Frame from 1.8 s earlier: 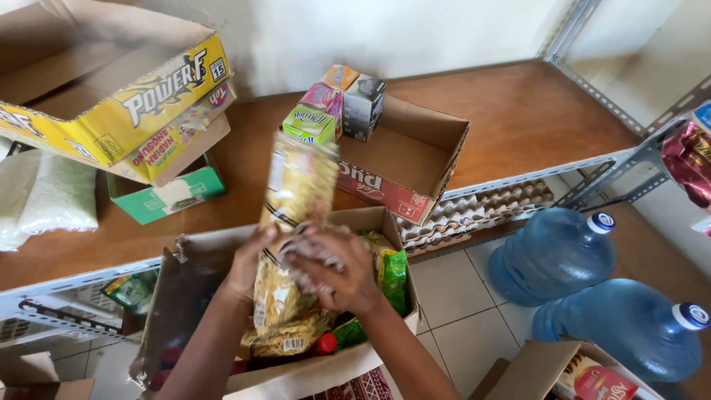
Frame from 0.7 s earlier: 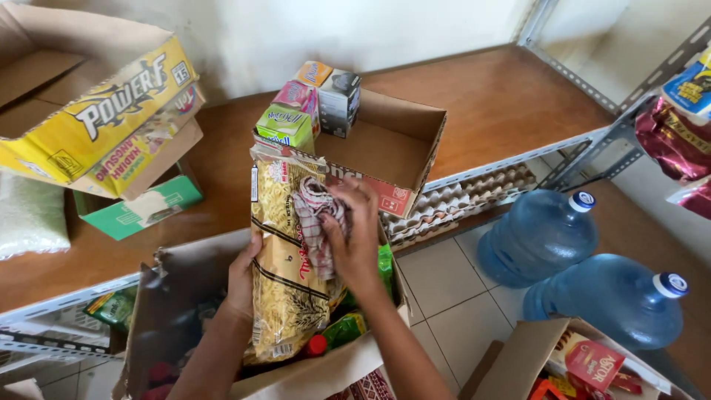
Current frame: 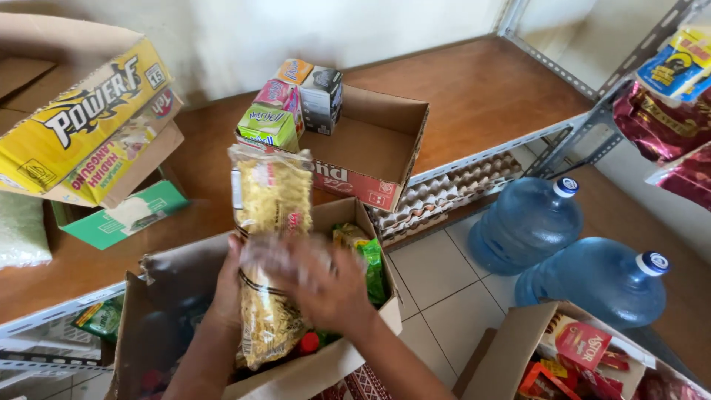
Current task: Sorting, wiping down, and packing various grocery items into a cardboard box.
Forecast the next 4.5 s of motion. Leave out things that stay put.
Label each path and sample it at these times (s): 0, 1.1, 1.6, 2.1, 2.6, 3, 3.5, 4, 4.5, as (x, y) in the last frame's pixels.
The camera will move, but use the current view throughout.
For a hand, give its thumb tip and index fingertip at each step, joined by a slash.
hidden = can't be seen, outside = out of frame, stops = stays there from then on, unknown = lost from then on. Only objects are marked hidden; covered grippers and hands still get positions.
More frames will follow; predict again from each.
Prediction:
clear packet of yellow dried noodles: (272, 253) (245, 263) (277, 267) (243, 254) (238, 263) (262, 265) (287, 238) (284, 271) (249, 251)
red and white checked cloth: (283, 258) (302, 276) (309, 211) (258, 321) (319, 287) (328, 288) (330, 276) (311, 212) (271, 302)
left hand: (233, 240)/(278, 255) (200, 228)/(266, 207) (232, 243)/(281, 234) (190, 235)/(252, 203) (174, 244)/(244, 196) (200, 246)/(260, 220) (262, 251)/(258, 218) (254, 267)/(281, 243) (209, 257)/(247, 235)
right hand: (289, 275)/(268, 264) (307, 301)/(294, 274) (307, 242)/(293, 217) (257, 342)/(231, 325) (324, 297)/(320, 270) (313, 282)/(314, 258) (295, 294)/(328, 248) (306, 243)/(298, 207) (275, 325)/(266, 318)

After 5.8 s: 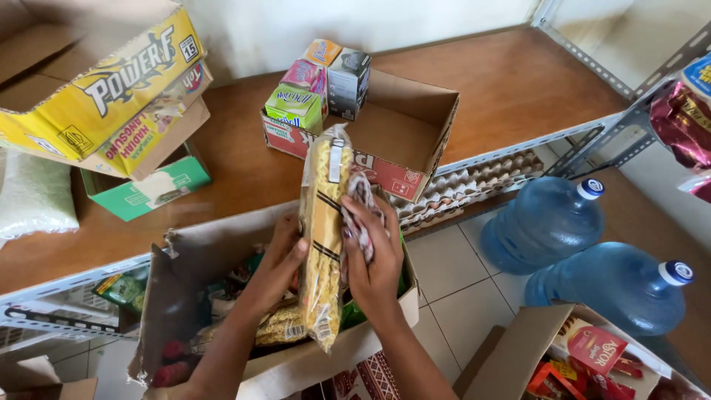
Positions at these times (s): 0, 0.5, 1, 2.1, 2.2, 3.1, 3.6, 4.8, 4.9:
clear packet of yellow dried noodles: (324, 233) (289, 234) (281, 232) (306, 199) (315, 169) (394, 139) (378, 123) (370, 127) (370, 127)
clear packet of yellow dried noodles: (267, 329) (267, 329) (267, 329) (267, 329) (267, 329) (267, 329) (267, 329) (267, 329) (291, 322)
red and white checked cloth: (358, 220) (320, 263) (341, 234) (364, 225) (382, 186) (450, 133) (408, 155) (326, 213) (323, 221)
left hand: (306, 242)/(307, 214) (263, 228)/(296, 223) (235, 226)/(273, 213) (270, 227)/(281, 213) (265, 226)/(282, 207) (312, 256)/(312, 236) (317, 262)/(318, 241) (315, 309)/(323, 258) (300, 354)/(329, 281)
right hand: (349, 236)/(347, 204) (317, 288)/(305, 254) (330, 256)/(332, 222) (341, 231)/(345, 205) (362, 197)/(364, 172) (402, 135)/(405, 121) (385, 130)/(391, 142) (326, 226)/(321, 192) (326, 234)/(320, 205)

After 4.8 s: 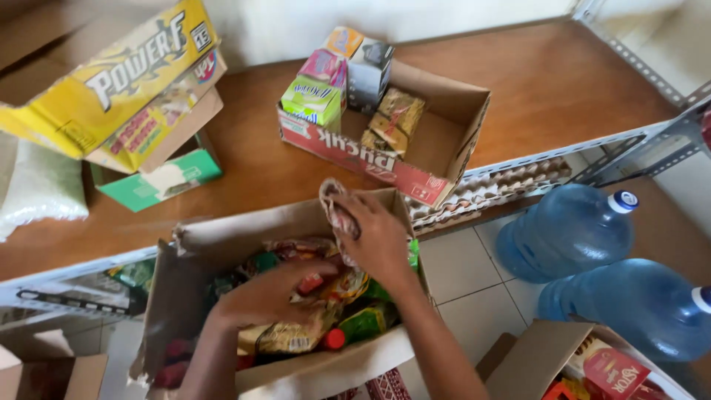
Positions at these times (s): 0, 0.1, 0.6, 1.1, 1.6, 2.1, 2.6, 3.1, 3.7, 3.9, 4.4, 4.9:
clear packet of yellow dried noodles: (287, 334) (296, 331) (270, 290) (233, 224) (205, 230) (256, 217) (255, 233) (298, 255) (302, 260) (302, 261) (306, 256) (293, 243)
red and white checked cloth: (340, 217) (337, 224) (341, 222) (273, 235) (336, 231) (344, 276) (290, 293) (335, 191) (319, 204) (309, 198) (296, 216) (305, 317)
left hand: (323, 319)/(334, 264) (304, 366)/(338, 288) (286, 310)/(305, 246) (227, 258)/(190, 177) (82, 285)/(101, 203) (140, 240)/(191, 184) (211, 211)/(268, 201) (266, 224)/(307, 230) (282, 234)/(316, 238) (278, 228)/(313, 236) (279, 237)/(305, 235) (250, 227)/(301, 223)
right hand: (340, 230)/(336, 194) (338, 238)/(334, 207) (339, 237)/(340, 202) (277, 255)/(276, 218) (339, 226)/(343, 203) (338, 246)/(338, 218) (287, 320)/(287, 278) (325, 213)/(331, 180) (304, 237)/(290, 222) (303, 230)/(298, 199) (299, 244)/(276, 218) (273, 349)/(263, 322)

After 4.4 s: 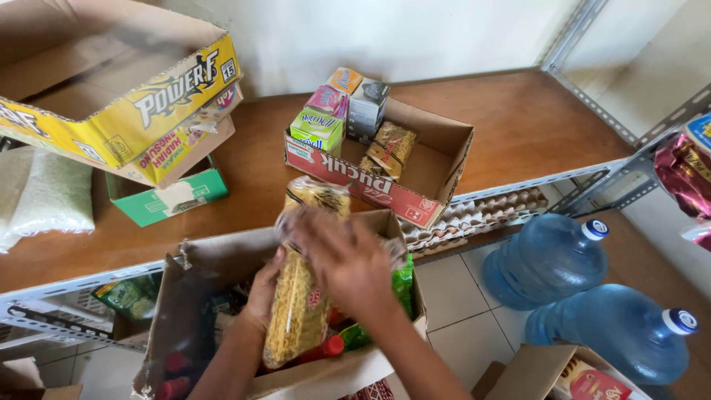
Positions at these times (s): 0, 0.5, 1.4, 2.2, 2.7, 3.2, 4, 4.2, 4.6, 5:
clear packet of yellow dried noodles: (306, 272) (294, 259) (258, 262) (289, 272) (291, 270) (252, 256) (302, 241) (310, 249) (288, 260) (288, 256)
red and white checked cloth: (306, 228) (310, 324) (320, 295) (313, 221) (266, 270) (286, 301) (346, 301) (358, 269) (318, 273) (319, 234)
left hand: (282, 253)/(306, 252) (257, 242)/(303, 240) (243, 249)/(289, 236) (246, 248)/(283, 241) (244, 242)/(286, 234) (212, 247)/(251, 228) (257, 249)/(278, 230) (285, 260)/(298, 249) (265, 252)/(295, 237) (258, 257)/(297, 255)
right hand: (306, 254)/(288, 229) (279, 353)/(271, 327) (320, 304)/(322, 273) (311, 254)/(306, 225) (272, 288)/(252, 272) (289, 327)/(279, 303) (320, 297)/(328, 269) (353, 258)/(358, 233) (321, 280)/(316, 253) (311, 268)/(303, 238)

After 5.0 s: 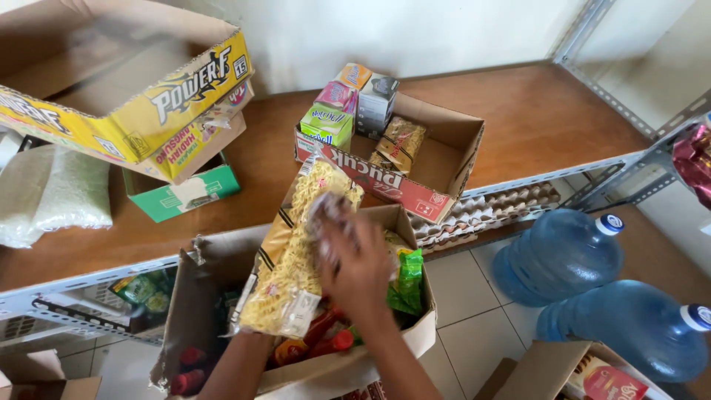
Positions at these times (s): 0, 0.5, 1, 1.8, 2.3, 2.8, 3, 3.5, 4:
clear packet of yellow dried noodles: (298, 247) (305, 222) (317, 215) (426, 148) (427, 162) stops
red and white checked cloth: (330, 222) (349, 298) (353, 297) (334, 289) (331, 301) (335, 313) stops
left hand: (269, 248)/(307, 246) (293, 237)/(274, 210) (302, 249)/(296, 219) (404, 133)/(410, 138) (421, 153)/(422, 152) (420, 157)/(414, 158) (415, 157)/(404, 157) (411, 177)/(408, 157) (399, 175)/(397, 167)
right hand: (322, 256)/(314, 226) (320, 293)/(336, 256) (343, 283)/(356, 254) (332, 316)/(335, 281) (339, 306)/(335, 291) (341, 306)/(338, 293) stops

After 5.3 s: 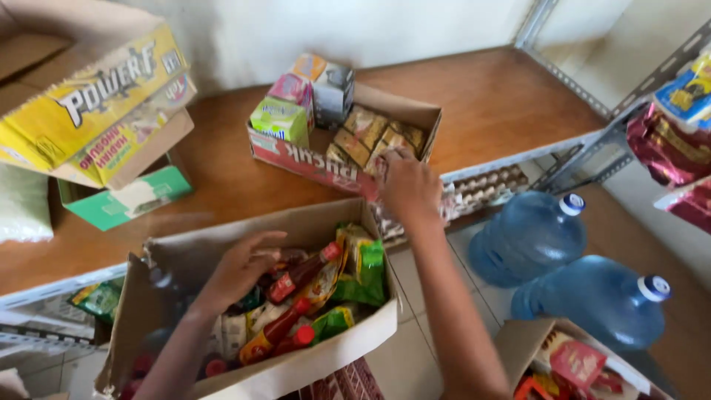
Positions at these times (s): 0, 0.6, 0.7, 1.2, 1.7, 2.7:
clear packet of yellow dried noodles: (355, 136) (347, 128) (350, 130) (363, 122) (362, 121) (417, 99)
clear packet of yellow dried noodles: (396, 146) (388, 138) (389, 138) (401, 130) (400, 129) (451, 115)
red and white checked cloth: (411, 194) (421, 191) (426, 190) (452, 174) (441, 187) (453, 150)
red Teh Pucuk cardboard box: (347, 141) (338, 138) (341, 140) (358, 133) (355, 128) (410, 102)
left hand: (275, 254)/(279, 234) (293, 283)/(301, 268) (291, 284)/(300, 269) (275, 292)/(284, 277) (275, 294)/(283, 280) (256, 292)/(263, 280)
right hand: (375, 177)/(384, 158) (377, 167)/(380, 169) (380, 166)/(384, 168) (399, 159)/(409, 158) (381, 174)/(403, 159) (417, 128)/(422, 128)

